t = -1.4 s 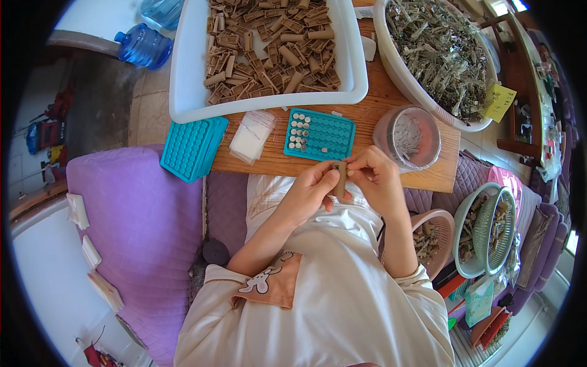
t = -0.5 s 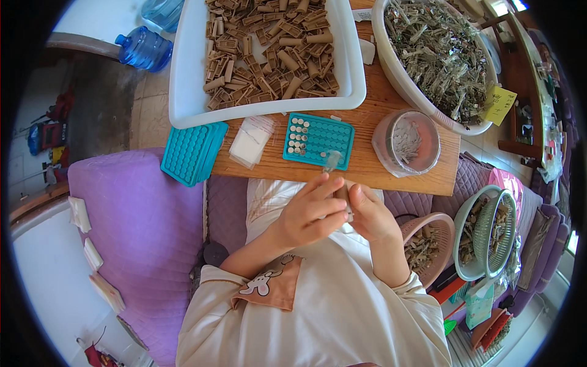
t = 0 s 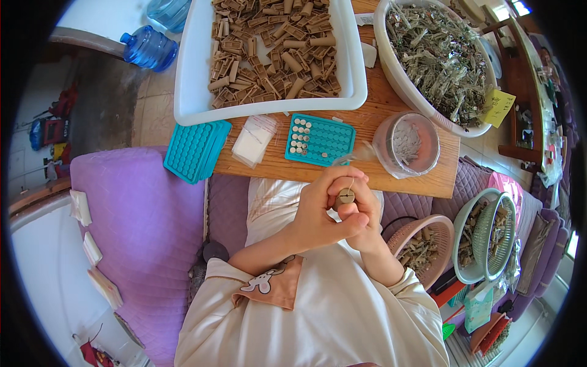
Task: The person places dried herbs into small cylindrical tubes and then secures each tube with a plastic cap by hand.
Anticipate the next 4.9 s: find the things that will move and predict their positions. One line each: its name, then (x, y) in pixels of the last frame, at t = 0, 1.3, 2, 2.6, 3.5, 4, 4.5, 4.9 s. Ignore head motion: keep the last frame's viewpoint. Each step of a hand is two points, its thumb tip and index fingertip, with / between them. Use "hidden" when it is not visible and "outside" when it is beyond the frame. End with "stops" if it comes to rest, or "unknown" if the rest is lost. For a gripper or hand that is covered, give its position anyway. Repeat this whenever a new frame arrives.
brown plastic half shell: hidden hidden (281, 63) (302, 139) (291, 161) (299, 164) (297, 164) (315, 158)
wrapped wire light string: hidden hidden hidden (423, 10) (339, 142) (329, 161) (328, 163) (321, 160)
left hand: (360, 221)/(357, 171) (284, 84)/(294, 75) (272, 76)/(278, 52) (301, 127)/(314, 116) (320, 165)/(318, 143) (330, 169)/(321, 148) (283, 143)/(309, 139) (304, 164)/(314, 137)
right hand: (346, 210)/(333, 193) (425, 206)/(428, 189) (425, 75)/(430, 58) (426, 8)/(432, 6) (350, 141)/(350, 114) (336, 167)/(338, 152) (332, 169)/(338, 156) (326, 167)/(332, 163)

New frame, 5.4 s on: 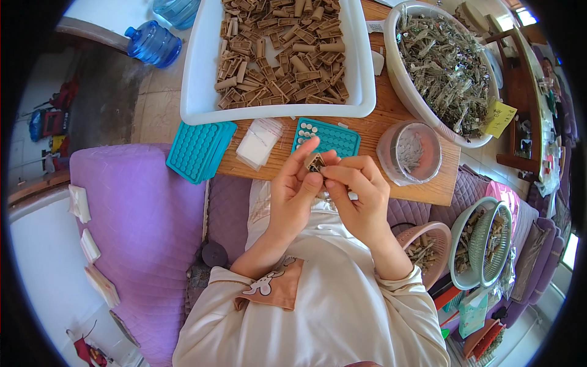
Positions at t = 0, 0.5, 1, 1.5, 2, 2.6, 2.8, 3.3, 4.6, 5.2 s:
brown plastic half shell: (315, 164) (312, 163) (314, 164) (313, 171) (311, 176) (312, 190) (296, 182) (289, 170) (296, 186) (310, 186)
wrapped wire light string: (317, 167) (316, 166) (317, 167) (315, 173) (313, 178) (315, 192) (297, 185) (290, 172) (299, 187) (303, 188)
teal tray of button batteries: (327, 140) (327, 140) (327, 140) (327, 140) (327, 140) (327, 140) (327, 140) (316, 148) (332, 147) (332, 147)
left hand: (315, 174)/(316, 143) (302, 163)/(301, 141) (302, 163)/(305, 143) (299, 159)/(311, 146) (314, 181)/(316, 162) (312, 194)/(317, 177) (293, 179)/(298, 166) (290, 166)/(294, 157) (293, 178)/(303, 168) (309, 188)/(317, 173)
right hand: (329, 181)/(332, 173) (329, 179)/(336, 166) (335, 181)/(336, 164) (333, 186)/(320, 157) (319, 185)/(317, 151) (321, 197)/(313, 162) (326, 155)/(324, 134) (322, 134)/(317, 126) (342, 160)/(340, 152) (321, 187)/(321, 181)

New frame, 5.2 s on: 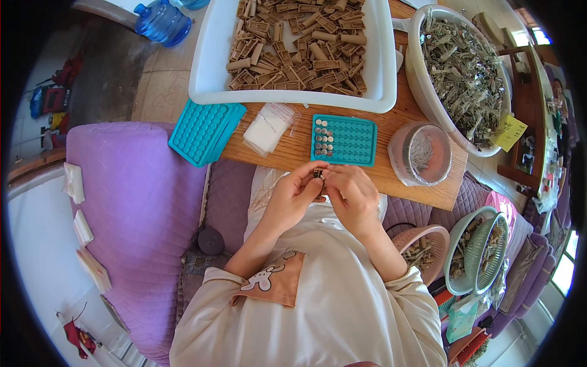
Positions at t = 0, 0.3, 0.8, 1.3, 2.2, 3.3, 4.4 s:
brown plastic half shell: (319, 178) (307, 175) (309, 179) (315, 175) (298, 177) (294, 172) (287, 173)
wrapped wire light string: (312, 179) (314, 180) (314, 180) (310, 180) (304, 180) (301, 174) (294, 174)
left hand: (318, 179)/(327, 165) (307, 174)/(316, 165) (308, 173)/(319, 165) (317, 177)/(323, 165) (296, 174)/(308, 165) (293, 168)/(302, 158) (288, 166)/(297, 158)
right hand: (331, 180)/(333, 174) (335, 171)/(340, 159) (332, 157)/(336, 149) (326, 179)/(328, 173) (321, 68)/(316, 57) (279, 56)/(282, 47) (289, 45)/(282, 43)

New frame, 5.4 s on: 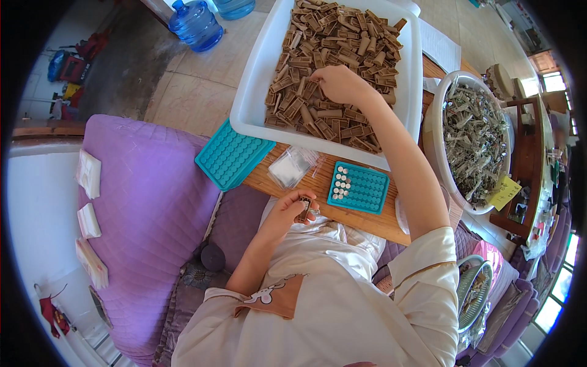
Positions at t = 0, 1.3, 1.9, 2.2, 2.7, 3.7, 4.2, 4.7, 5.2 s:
brown plastic half shell: (303, 209) (301, 207) (305, 210) (317, 201) (339, 207) (357, 232) (347, 221) (327, 199) (347, 209)
brown plastic half shell cover: hidden hidden (334, 77) (393, 136) (383, 213) (356, 226) (353, 222) (331, 199) (350, 207)
wrapped wire light string: (310, 211) (309, 209) (311, 209) (319, 201) (340, 211) (352, 204) (354, 210) (355, 215) (356, 219)
left hand: (303, 203)/(312, 197) (301, 200)/(311, 194) (305, 203)/(313, 194) (315, 200)/(322, 183) (332, 207)/(340, 186) (371, 240)/(369, 214) (361, 234)/(362, 213) (317, 188)/(336, 178) (339, 204)/(349, 189)
right hand: (323, 85)/(315, 82) (322, 99)/(317, 99) (342, 87)/(341, 84) (392, 135)/(388, 118) (376, 225)/(385, 194) (351, 233)/(363, 220) (348, 229)/(355, 216) (417, 200)/(418, 193) (424, 202)/(423, 197)

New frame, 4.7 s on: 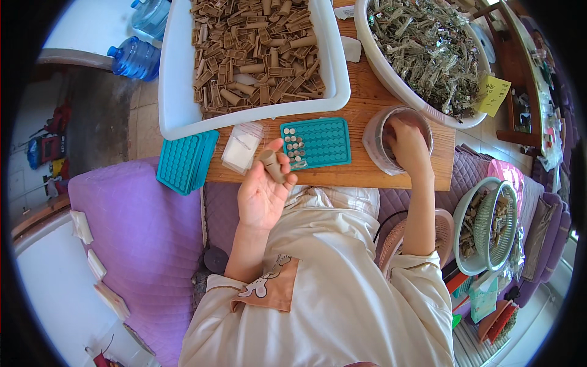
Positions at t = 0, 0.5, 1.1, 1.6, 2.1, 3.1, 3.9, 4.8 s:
brown plastic half shell: (270, 167) (296, 169) (302, 178) (300, 180) (301, 179) (299, 173) (310, 183) (321, 185)
brown plastic half shell cover: (274, 165) (299, 167) (306, 175) (304, 177) (305, 177) (302, 172) (314, 181) (325, 184)
wrapped wire light string: (305, 173) (311, 177) (320, 190) (316, 187) (316, 192) (315, 201) (321, 206) (325, 207)
small clear plastic tab: hidden hidden hidden hidden (383, 125) (315, 164) hidden hidden
left hand: (252, 160)/(273, 142) (283, 168)/(292, 148) (288, 171)/(303, 154) (287, 174)/(299, 155) (288, 173)/(304, 159) (285, 167)/(307, 162) (302, 173)/(313, 161) (313, 172)/(327, 167)
right hand: (393, 135)/(392, 126) (401, 134)/(398, 128) (395, 134)/(394, 129) (397, 129)/(397, 126) (392, 128)/(392, 124) (322, 160)/(317, 154) (318, 167)/(319, 166) (331, 174)/(332, 171)

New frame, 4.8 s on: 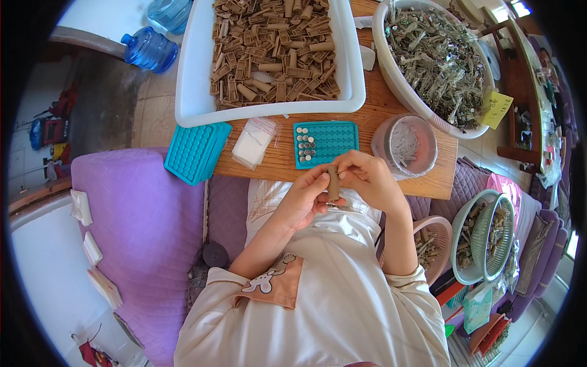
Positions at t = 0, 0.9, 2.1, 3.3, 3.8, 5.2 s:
brown plastic half shell: (331, 183) (425, 232) hidden hidden hidden hidden
brown plastic half shell cover: (335, 183) (428, 231) hidden hidden hidden hidden
brown plastic half shell: hidden hidden (273, 113) (269, 150) (306, 160) (296, 168)
wrapped wire light string: hidden hidden (448, 45) (491, 37) (525, 90) hidden
left hand: (325, 171)/(338, 167) (307, 94)/(299, 83) (283, 111)/(289, 105) (261, 139)/(282, 133) (290, 158)/(304, 138) (284, 165)/(292, 146)
right hand: (341, 174)/(343, 171) (427, 244)/(427, 238) (460, 40)/(465, 43) (514, 54)/(513, 50) (527, 107)/(527, 86) (341, 73)/(339, 69)

